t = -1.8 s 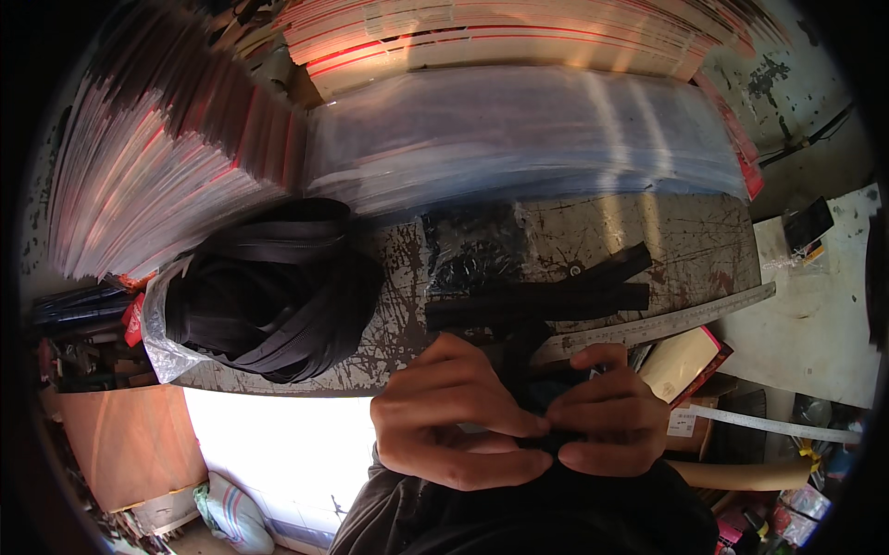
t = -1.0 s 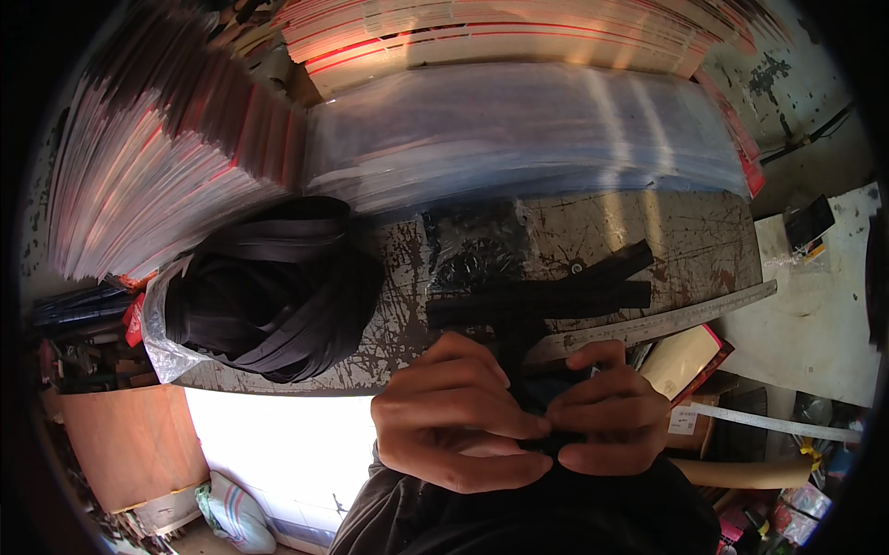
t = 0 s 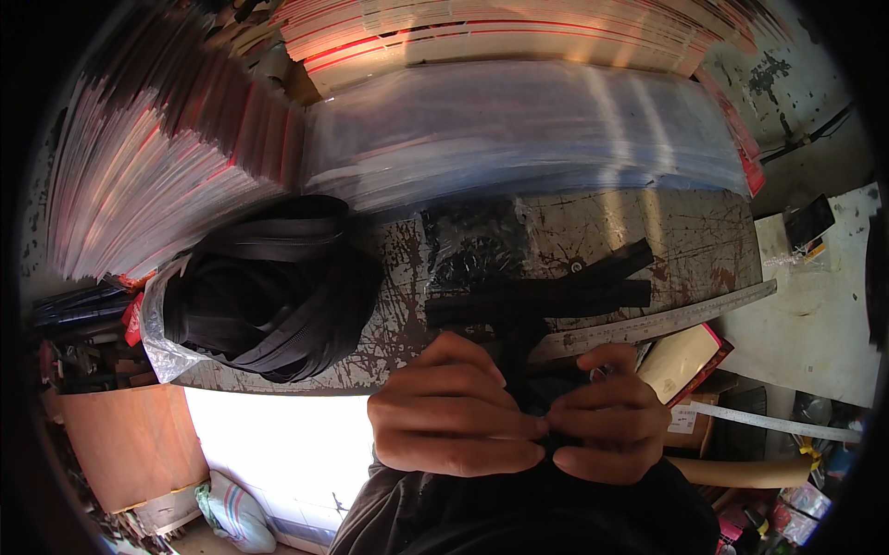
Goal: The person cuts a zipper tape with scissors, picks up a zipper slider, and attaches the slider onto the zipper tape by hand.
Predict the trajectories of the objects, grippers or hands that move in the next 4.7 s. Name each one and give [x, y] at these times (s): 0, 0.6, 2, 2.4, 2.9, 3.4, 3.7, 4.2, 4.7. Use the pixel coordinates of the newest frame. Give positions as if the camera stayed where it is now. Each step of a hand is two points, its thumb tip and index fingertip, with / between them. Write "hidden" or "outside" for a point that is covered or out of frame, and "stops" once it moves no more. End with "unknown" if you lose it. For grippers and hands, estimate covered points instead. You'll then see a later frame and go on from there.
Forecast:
black zipper tape strip: [520, 375] [516, 370] [515, 324] [517, 324] [517, 319] [514, 328] stops
left hand: [532, 455]/[536, 453] [524, 452]/[524, 452] [526, 383]/[528, 379] [527, 387]/[528, 378] [526, 390]/[533, 393] [519, 400]/[527, 395] [521, 395]/[527, 383] unknown
right hand: [545, 446]/[555, 460] [546, 438]/[572, 443] [541, 390]/[553, 385] [545, 384]/[552, 389] unknown

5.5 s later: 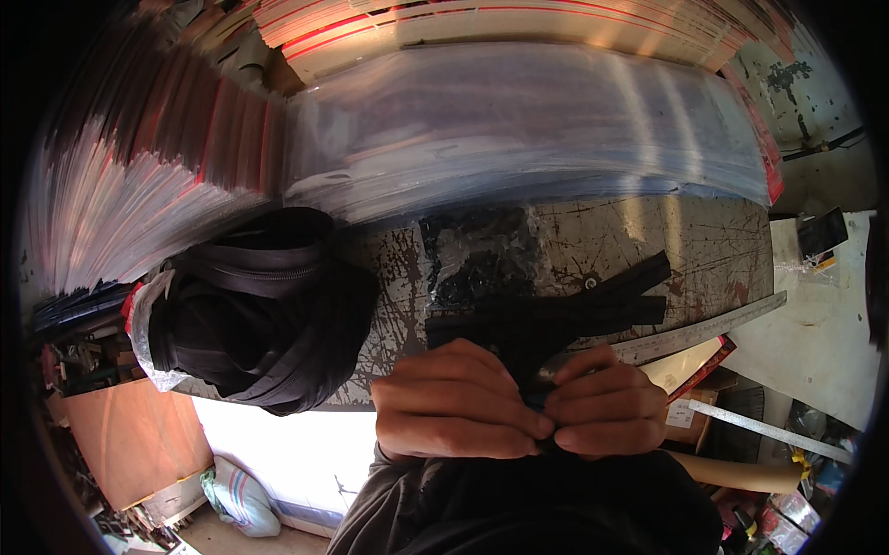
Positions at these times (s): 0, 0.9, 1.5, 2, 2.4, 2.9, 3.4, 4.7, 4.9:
black zipper tape strip: [526, 375] [529, 373] [530, 372] [528, 373] [526, 373] [523, 383] [522, 382] [538, 394] [559, 395]
left hand: [515, 453]/[522, 442] [529, 444]/[532, 446] [527, 446]/[531, 447] [523, 434]/[528, 446] [527, 448]/[533, 446] [525, 455]/[525, 454] [520, 457]/[523, 452] [534, 468]/[527, 446] [542, 422]/[522, 404]
right hand: [540, 444]/[557, 438] [538, 438]/[554, 427] [549, 434]/[554, 443] [554, 425]/[553, 445] [544, 442]/[554, 447] [546, 449]/[558, 452] [545, 449]/[551, 458] [546, 453]/[566, 454] [549, 428]/[562, 441]

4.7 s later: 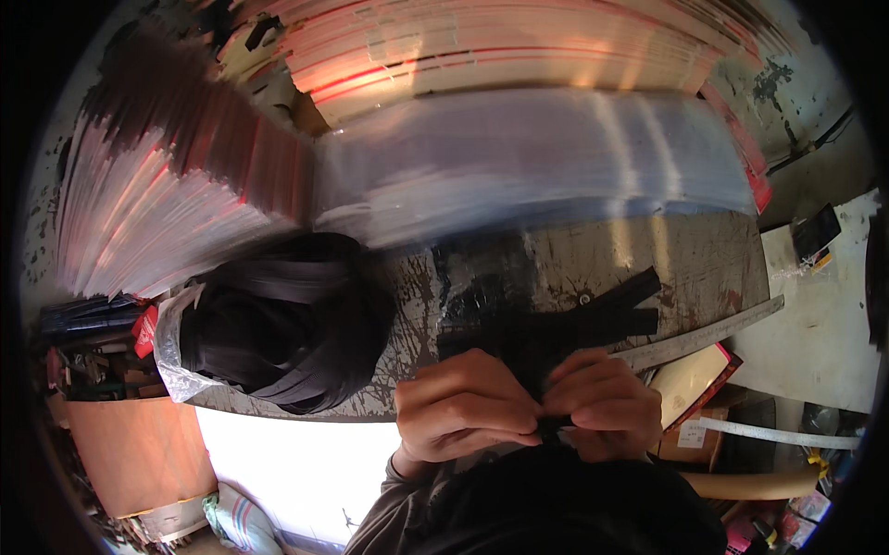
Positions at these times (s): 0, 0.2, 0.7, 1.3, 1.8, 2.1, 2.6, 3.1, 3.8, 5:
black zipper tape strip: [535, 382] [553, 379] [552, 405] [564, 415] [561, 394] [556, 385] [542, 346] [546, 303] [521, 203] [513, 154]
black zipper slider with pull: hidden hidden hidden hidden hidden hidden [554, 330] [555, 323] [537, 199] [494, 147]
left hand: [536, 450]/[527, 426] [540, 406]/[521, 388] [555, 426]/[538, 401] [566, 415]/[559, 400] [541, 349]/[560, 342] [522, 329]/[570, 313] [544, 267]/[589, 259] [518, 201]/[562, 188] [417, 115]/[455, 92] [463, 369]/[458, 343]
right hand: [546, 438]/[562, 433] [547, 414]/[557, 420] [557, 410]/[569, 411] [584, 419]/[591, 419] [592, 394]/[588, 384] [587, 385]/[590, 373] [566, 342]/[571, 329] [571, 349]/[576, 338] [563, 264]/[549, 255] [623, 341]/[630, 314]

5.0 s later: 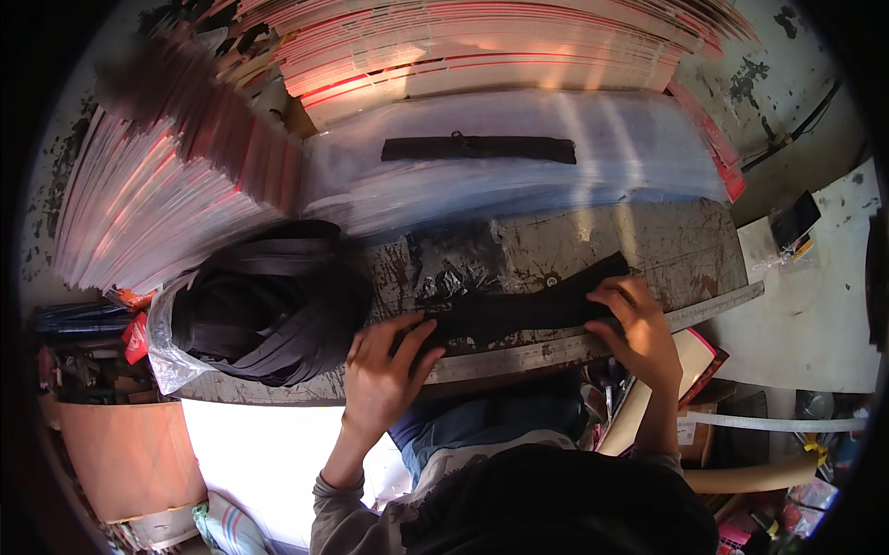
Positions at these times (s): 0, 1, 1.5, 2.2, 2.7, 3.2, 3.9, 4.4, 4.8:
black zipper tape strip: [521, 314] [530, 328] [528, 326] [526, 311] [520, 313] [486, 320] [540, 353] [428, 310] [502, 337]
left hand: [436, 353]/[430, 326] [430, 353]/[430, 340] [442, 359]/[432, 325] [438, 339]/[432, 304] [417, 342]/[408, 314] [560, 318]/[564, 296] [534, 365]/[514, 329] [376, 287]/[368, 257] [410, 328]/[366, 296]
right hand: [594, 324]/[598, 297] [627, 301]/[628, 317] [642, 298]/[642, 311] [643, 294]/[639, 282] [657, 300]/[659, 290] [627, 308]/[630, 297] [548, 349]/[559, 335] [494, 383]/[500, 326] [575, 337]/[580, 323]

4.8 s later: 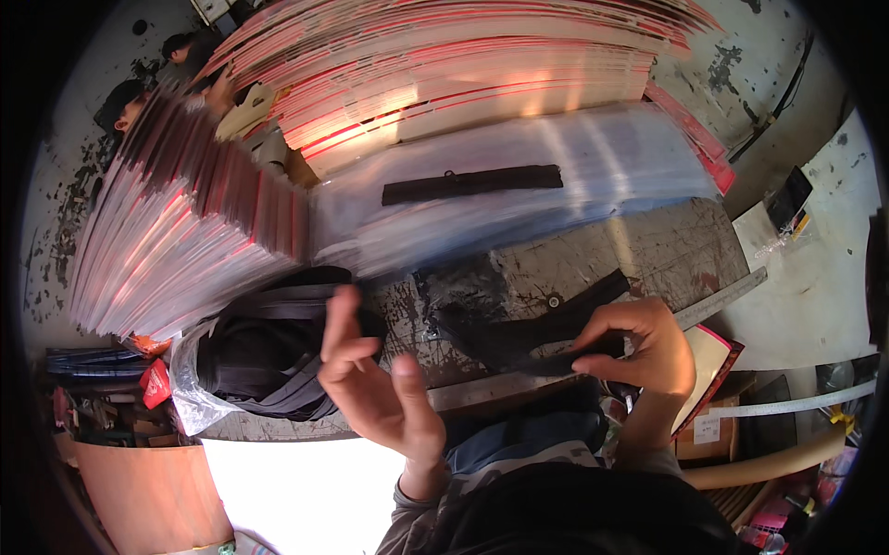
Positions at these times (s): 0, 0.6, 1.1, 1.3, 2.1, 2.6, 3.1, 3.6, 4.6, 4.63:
black zipper tape strip: [511, 354] [532, 381] [531, 383] [524, 386] [498, 387] [497, 391] [491, 387] [481, 382] [478, 349] [485, 348]
black zipper slider with pull: hidden hidden hidden hidden hidden hidden hidden [501, 309] [564, 306] [564, 307]
left hand: [427, 353]/[385, 327] [540, 384]/[517, 364] [524, 362]/[509, 356] [516, 352]/[504, 350] [489, 373]/[482, 372] [482, 372]/[472, 370] [474, 370]/[465, 361] [463, 358]/[463, 357] [459, 287]/[466, 279] [466, 282]/[471, 276]
right hand: [581, 348]/[584, 335] [542, 364]/[549, 354] [534, 347]/[535, 339] [523, 343]/[521, 333] [500, 366]/[498, 358] [498, 361]/[493, 357] [527, 311]/[517, 295] [504, 317]/[508, 301] [574, 296]/[562, 289] [576, 297]/[561, 292]

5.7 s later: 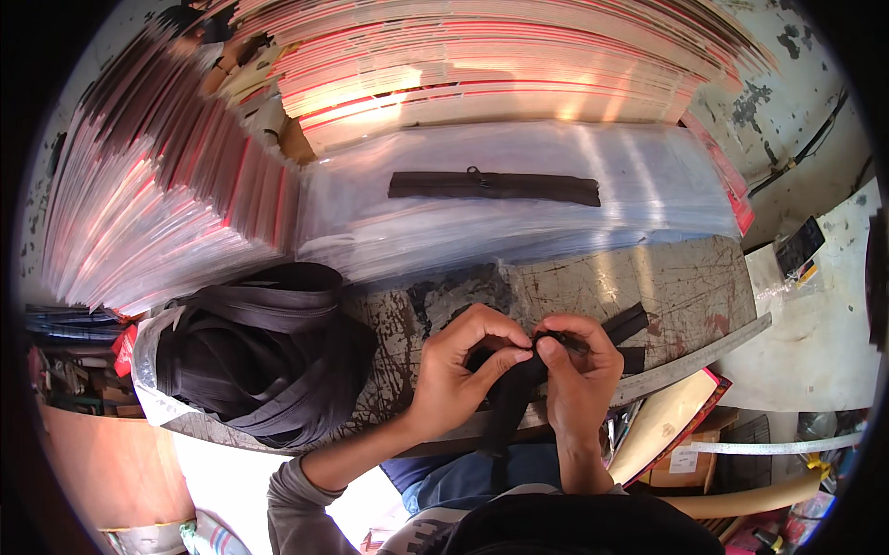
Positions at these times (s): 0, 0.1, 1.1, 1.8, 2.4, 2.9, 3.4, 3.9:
black zipper slider with pull: [542, 339] [541, 337] [554, 341] [541, 346] [537, 362] [534, 367] [528, 356] [537, 364]
left hand: [519, 353]/[519, 340] [518, 352]/[519, 343] [522, 361]/[525, 341] [523, 364]/[522, 349] [526, 383]/[514, 370] [525, 385]/[512, 376] [521, 377]/[508, 371] [520, 378]/[508, 372]
right hand: [539, 342]/[550, 320] [541, 342]/[552, 321] [557, 351]/[564, 333] [545, 358]/[561, 339] [545, 372]/[558, 361] [536, 381]/[552, 367] [529, 383]/[541, 363] [543, 378]/[550, 361]

